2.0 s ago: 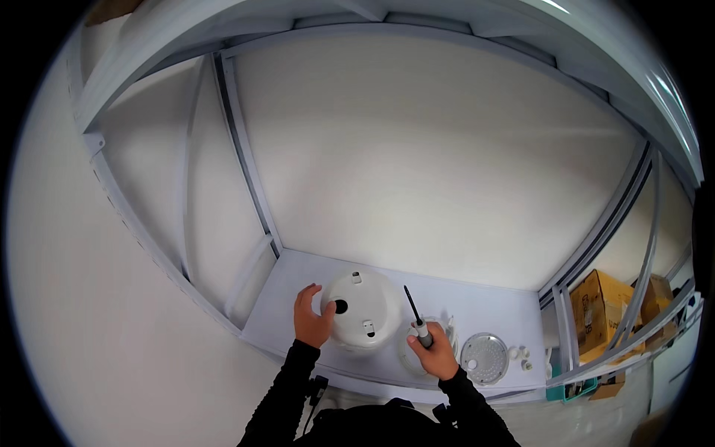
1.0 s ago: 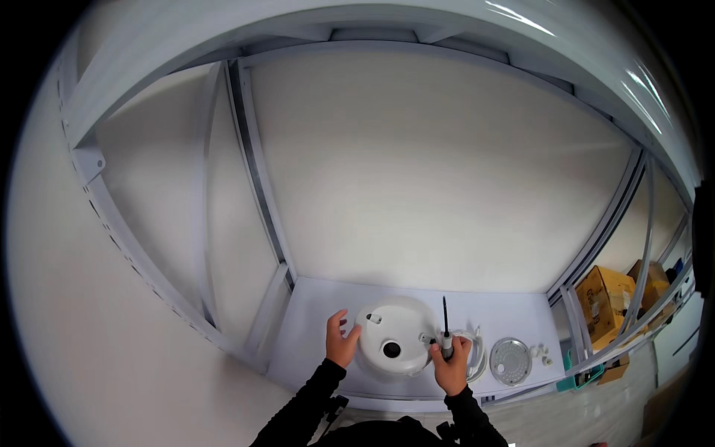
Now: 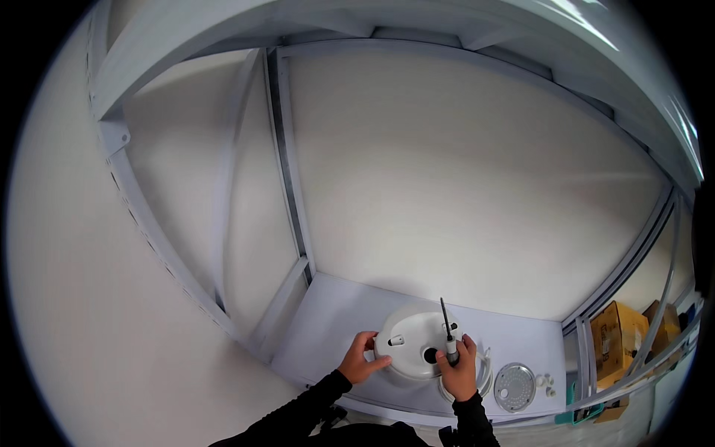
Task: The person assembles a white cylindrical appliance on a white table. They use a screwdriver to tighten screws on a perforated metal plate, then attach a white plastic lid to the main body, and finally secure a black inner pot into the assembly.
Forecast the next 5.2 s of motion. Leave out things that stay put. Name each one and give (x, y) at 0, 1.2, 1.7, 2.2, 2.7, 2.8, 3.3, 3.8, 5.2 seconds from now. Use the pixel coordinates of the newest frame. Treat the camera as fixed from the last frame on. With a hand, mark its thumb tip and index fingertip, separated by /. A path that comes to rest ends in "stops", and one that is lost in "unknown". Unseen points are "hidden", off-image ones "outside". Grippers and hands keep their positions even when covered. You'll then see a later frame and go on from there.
gray-handled screwdriver: (449, 337) (454, 331) (455, 331) (458, 342) (453, 375) (454, 379) (430, 411) (411, 421) (408, 420)
left hand: (388, 359)/(378, 335) (380, 371)/(375, 367) (379, 381)/(373, 375) (397, 381)/(404, 358) (407, 385)/(411, 360) (408, 384)/(412, 359) (411, 406)/(413, 393) (408, 410)/(410, 400) (407, 413)/(410, 405)
right hand: (439, 355)/(451, 343) (440, 344)/(449, 335) (440, 343)/(443, 335) (442, 353)/(452, 350) (437, 392)/(451, 384) (438, 398)/(452, 388) (425, 438)/(437, 417) (404, 445)/(416, 428) (395, 440)/(413, 426)

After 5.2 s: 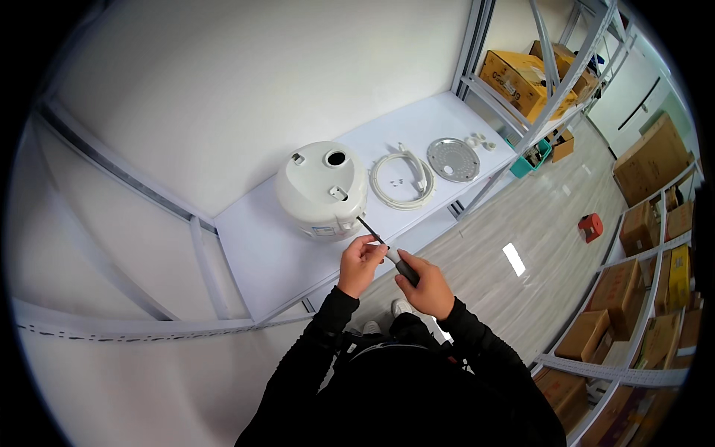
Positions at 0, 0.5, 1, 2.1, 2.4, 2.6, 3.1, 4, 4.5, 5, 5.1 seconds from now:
left hand: (383, 247)/(379, 240) (390, 249)/(389, 243) (394, 248)/(393, 243) (395, 251)/(394, 241) (394, 250)/(395, 239) (393, 248)/(395, 239) (396, 250)/(398, 240) (396, 249)/(397, 242) (394, 249)/(396, 238) stops
right hand: (398, 276)/(399, 252) (420, 256)/(403, 250) (409, 274)/(407, 250) (408, 278)/(407, 255) (417, 264)/(410, 255) (411, 271)/(406, 260) stops

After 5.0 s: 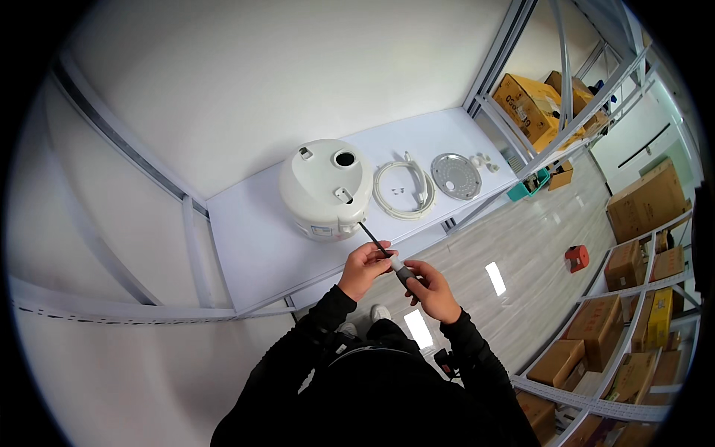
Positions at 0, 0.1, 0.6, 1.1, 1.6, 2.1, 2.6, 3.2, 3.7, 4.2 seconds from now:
gray-handled screwdriver: (392, 259) (390, 260) (393, 260) (395, 260) (402, 259) (414, 247) (371, 242) (314, 240) (342, 179) (380, 160)
small metal screw: (360, 222) (360, 222) (360, 222) (361, 226) (366, 233) (367, 236) (310, 263) (282, 279) hidden hidden
left hand: (387, 260)/(389, 245) (386, 261)/(389, 244) (394, 259)/(391, 252) (378, 243)/(383, 239) (359, 231)/(367, 232) (361, 237)/(361, 234) (308, 266)/(307, 264) (285, 277)/(283, 275) (278, 266)/(277, 265) (280, 259)/(275, 253)
right hand: (405, 281)/(403, 264) (403, 285)/(402, 266) (401, 289)/(406, 267) (407, 287)/(410, 266) (419, 283)/(419, 264) (440, 263)/(433, 245) (404, 245)/(391, 231) (349, 249)/(333, 231) (342, 218)/(342, 193) (366, 198)/(367, 187)

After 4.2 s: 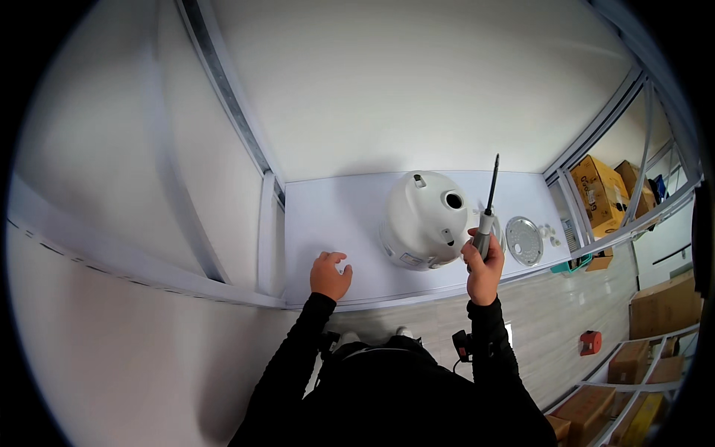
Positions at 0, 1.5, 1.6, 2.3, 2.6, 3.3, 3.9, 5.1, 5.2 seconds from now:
gray-handled screwdriver: (488, 215) (474, 217) (475, 221) (456, 245) (453, 246) (454, 271) (388, 278) (372, 259) (378, 258)
small white plastic hinge cover: (442, 261) (442, 261) (442, 261) (440, 262) (438, 263) (435, 280) (374, 278) (327, 281) (327, 281)
left hand: (347, 267)/(343, 259) (394, 250)/(376, 245) (397, 254)/(382, 250) (424, 272)/(410, 270) (421, 273)/(410, 271) (415, 287)/(409, 278) (390, 297)/(350, 267) (337, 297)/(313, 273) (337, 296)/(313, 272)
right hand: (466, 245)/(467, 234) (475, 236)/(475, 226) (475, 241)/(474, 232) (462, 266)/(455, 257) (459, 268)/(452, 258) (456, 282)/(451, 273) (400, 293)/(393, 279) (374, 281)/(372, 270) (378, 280)/(377, 269)

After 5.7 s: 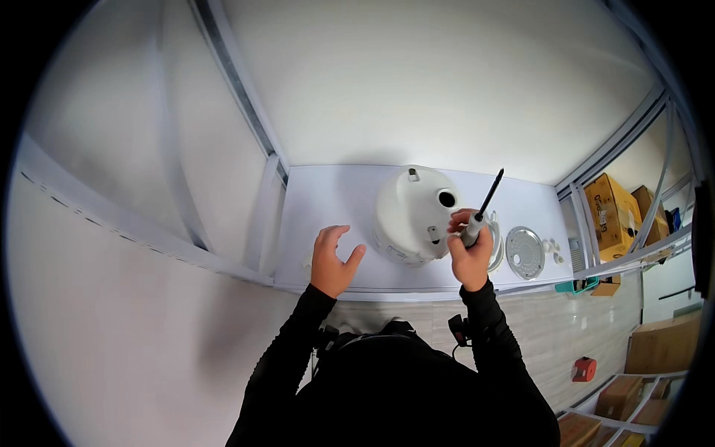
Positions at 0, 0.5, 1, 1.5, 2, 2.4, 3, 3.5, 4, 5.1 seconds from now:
gray-handled screwdriver: (478, 218) (470, 204) (473, 204) (493, 207) (511, 230) (516, 245) (520, 242) (516, 277) (456, 285) (411, 277)
round white plastic lid: (420, 209) (417, 209) (417, 207) (428, 206) (434, 240) (440, 273) (443, 259) (434, 299) (373, 325) (332, 269)
left hand: (361, 249)/(346, 228) (397, 229)/(363, 210) (401, 230)/(359, 209) (412, 247)/(361, 214) (413, 269)/(374, 241) (412, 282)/(381, 255) (416, 278)/(381, 243) (403, 295)/(374, 271) (350, 331)/(327, 336) (326, 315)/(298, 295)
right hand: (452, 237)/(454, 220) (454, 222)/(456, 217) (457, 221)/(460, 215) (469, 225)/(476, 220) (476, 256)/(490, 241) (480, 278)/(497, 255) (477, 268)/(496, 251) (475, 300)/(496, 283) (448, 300)/(434, 298) (404, 295)/(411, 287)

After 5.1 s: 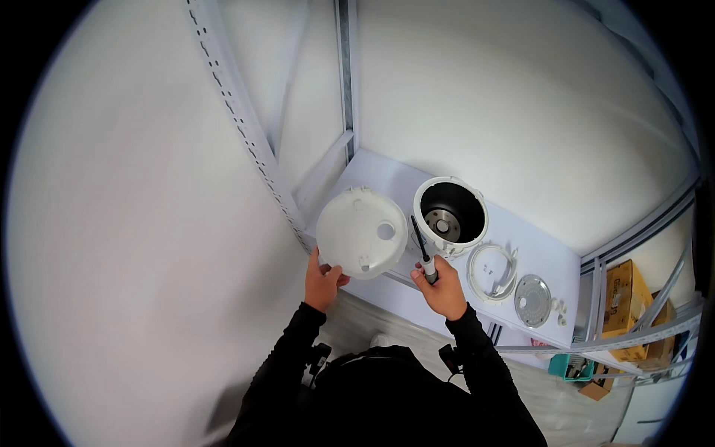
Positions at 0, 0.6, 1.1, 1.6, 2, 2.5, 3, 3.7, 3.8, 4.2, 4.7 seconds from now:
gray-handled screwdriver: (426, 258) (406, 224) (406, 209) (416, 200) (419, 202) (464, 203) (483, 225) (465, 220) stops
round white plastic lid: (362, 232) (373, 199) (384, 200) (387, 201) (386, 200) (386, 190) stops
left hand: (338, 269)/(322, 244) (352, 222)/(337, 202) (360, 214)/(352, 196) (364, 215)/(358, 201) (363, 215)/(353, 200) (413, 219)/(412, 201) (426, 236)/(423, 212) stops
right hand: (414, 271)/(423, 268) (399, 240)/(409, 238) (396, 226)/(406, 217) (411, 231)/(423, 201) (421, 234)/(431, 207) (472, 231)/(489, 216) (489, 233)/(504, 226) (461, 221)/(474, 209) (460, 218)/(475, 205) (463, 213)/(480, 203) (465, 217)/(486, 206)

